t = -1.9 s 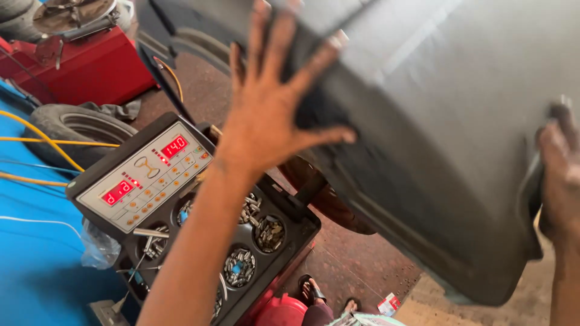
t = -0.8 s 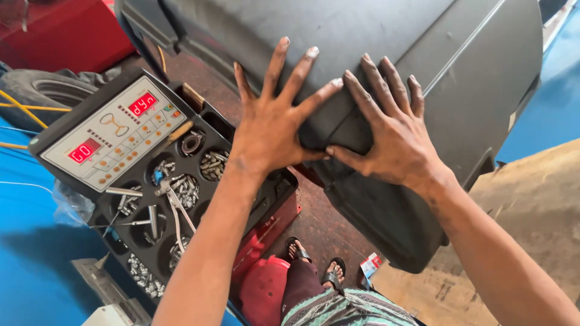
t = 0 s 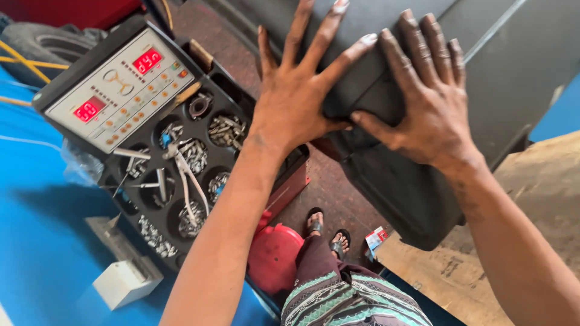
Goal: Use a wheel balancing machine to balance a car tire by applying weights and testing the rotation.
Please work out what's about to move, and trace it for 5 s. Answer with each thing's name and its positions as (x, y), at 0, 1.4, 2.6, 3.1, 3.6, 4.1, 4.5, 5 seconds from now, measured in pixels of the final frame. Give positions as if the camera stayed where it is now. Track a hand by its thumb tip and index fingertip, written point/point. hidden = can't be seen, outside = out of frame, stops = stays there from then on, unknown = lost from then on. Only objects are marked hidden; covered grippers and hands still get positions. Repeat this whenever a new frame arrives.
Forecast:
dark gray wheel guard hood: (408, 72) (362, 50) (364, 52) (363, 56) (375, 53) (382, 54) (379, 52) (390, 52)
left hand: (340, 129)/(372, 41) (350, 135)/(368, 49) (363, 156)/(354, 79) (386, 183)/(365, 87) (397, 193)/(379, 100) (399, 193)/(381, 107) (403, 202)/(383, 118) (417, 207)/(373, 119)
right hand: (357, 118)/(386, 33) (361, 119)/(390, 42) (366, 117)/(400, 43) (370, 105)/(397, 47) (371, 104)/(398, 47) (369, 102)/(398, 44) (367, 101)/(396, 43) (372, 100)/(398, 41)

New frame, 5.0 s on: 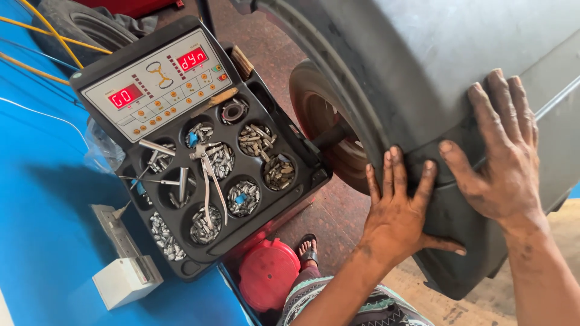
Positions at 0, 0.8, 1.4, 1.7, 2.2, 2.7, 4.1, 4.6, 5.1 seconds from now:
dark gray wheel guard hood: (462, 100) (485, 103) (491, 101) (489, 96) (491, 96) (479, 89) hidden hidden hidden
car tire on steel rim: (326, 125) (326, 125) (326, 125) (326, 125) (326, 125) (326, 125) (326, 125) (390, 104) (385, 96)
left hand: (460, 258)/(427, 160) (490, 264)/(405, 174) (489, 254)/(399, 183) (487, 255)/(393, 187) (488, 251)/(394, 188) (487, 244)/(384, 196) (394, 96)/(363, 85) (440, 97)/(381, 80) (391, 44)/(345, 46)
right hand: (441, 144)/(477, 90) (443, 148)/(472, 92) (446, 148)/(474, 92) (445, 148)/(472, 91) (445, 146)/(470, 91) (455, 149)/(467, 101) unknown

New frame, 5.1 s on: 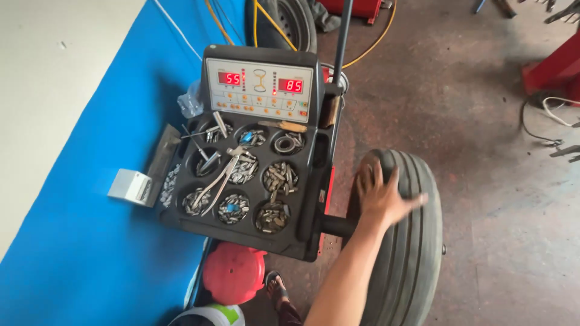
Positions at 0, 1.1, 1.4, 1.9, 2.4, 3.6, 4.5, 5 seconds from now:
car tire on steel rim: (391, 237) (387, 243) (387, 245) (382, 238) (382, 232) (373, 230) stops
metal wheel weight pliers: (224, 176) (224, 176) (224, 176) (224, 176) (224, 176) (277, 174) (295, 178) (344, 210)
left hand: (426, 207)/(393, 169) (400, 224)/(378, 193) (392, 224)/(373, 196) (389, 224)/(370, 195) (273, 191)/(264, 180) (211, 136)/(213, 136) (201, 129)/(211, 125) (292, 256)/(306, 253)
right hand: (501, 82)/(501, 55) (408, 221)/(414, 198) (409, 213)/(413, 191) (408, 214)/(411, 191) (395, 212)/(413, 187) (260, 193)/(263, 197) (275, 194)/(276, 199) (353, 86)/(349, 93)

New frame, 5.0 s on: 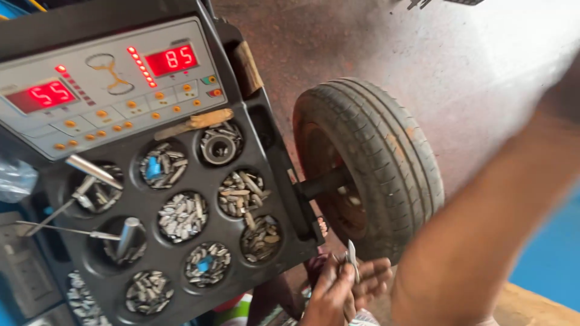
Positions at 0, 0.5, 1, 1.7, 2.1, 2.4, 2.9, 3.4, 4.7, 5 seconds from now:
metal wheel weight pliers: (377, 182) (471, 185) (563, 188) (430, 188) (425, 174) (398, 187) (427, 171) (405, 171) (469, 166) (436, 165)
silver clip-on wheel weight: (352, 255) (431, 218) (536, 168) (498, 138) (484, 131) (486, 126) (485, 121) (494, 117) stops
right hand: (402, 14)/(380, 30) outside/(572, 104) (521, 234)/(509, 225) (443, 211)/(432, 213) (435, 195)/(421, 185) (422, 209)/(401, 198) (433, 194)/(433, 184) (429, 203)/(427, 185) (446, 179)/(439, 179) (437, 191)/(429, 187)

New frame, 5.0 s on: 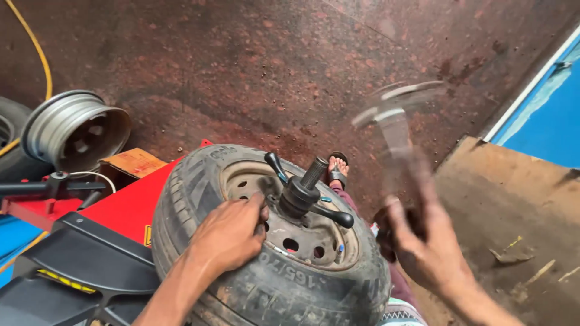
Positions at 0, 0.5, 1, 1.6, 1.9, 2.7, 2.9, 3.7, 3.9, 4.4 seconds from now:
car tire on steel rim: (272, 240) (272, 240) (270, 262) outside outside outside outside outside outside outside
metal wheel weight pliers: (397, 136) (309, 237) (323, 268) outside outside outside outside outside outside outside
left hand: (262, 230)/(259, 211) (253, 225)/(254, 208) (235, 245)/(220, 221) outside outside outside outside outside outside outside
right hand: (381, 223)/(385, 193) (358, 246)/(363, 223) (349, 314)/(336, 267) outside outside outside outside outside outside outside

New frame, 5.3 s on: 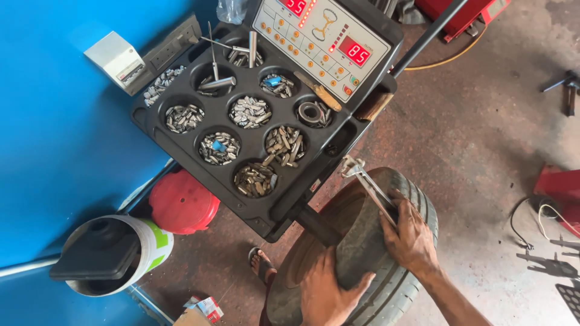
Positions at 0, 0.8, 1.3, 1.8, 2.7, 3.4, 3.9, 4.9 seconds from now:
car tire on steel rim: (353, 252) (335, 204) (337, 170) (329, 177) (305, 184) (286, 175) stops
metal wheel weight pliers: (370, 187) (373, 186) (373, 188) (379, 181) (368, 169) (342, 191) (327, 173) (348, 205)
silver clip-on wheel weight: hidden hidden hidden (288, 144) (339, 211) (337, 213) (332, 213) (337, 207)
left hand: (373, 279)/(330, 248) (270, 128)/(269, 123) (267, 121)/(264, 107) (282, 157)/(289, 154) (341, 219)/(339, 220) (341, 226)/(340, 227) (338, 225)/(337, 227) (302, 210)/(302, 207)
right hand: (385, 217)/(395, 204) (385, 213)/(395, 193) (385, 211)/(393, 198) (386, 206)/(393, 193) (378, 193)/(382, 188) (367, 195)/(363, 191) (363, 186)/(353, 181) (390, 204)/(378, 203)

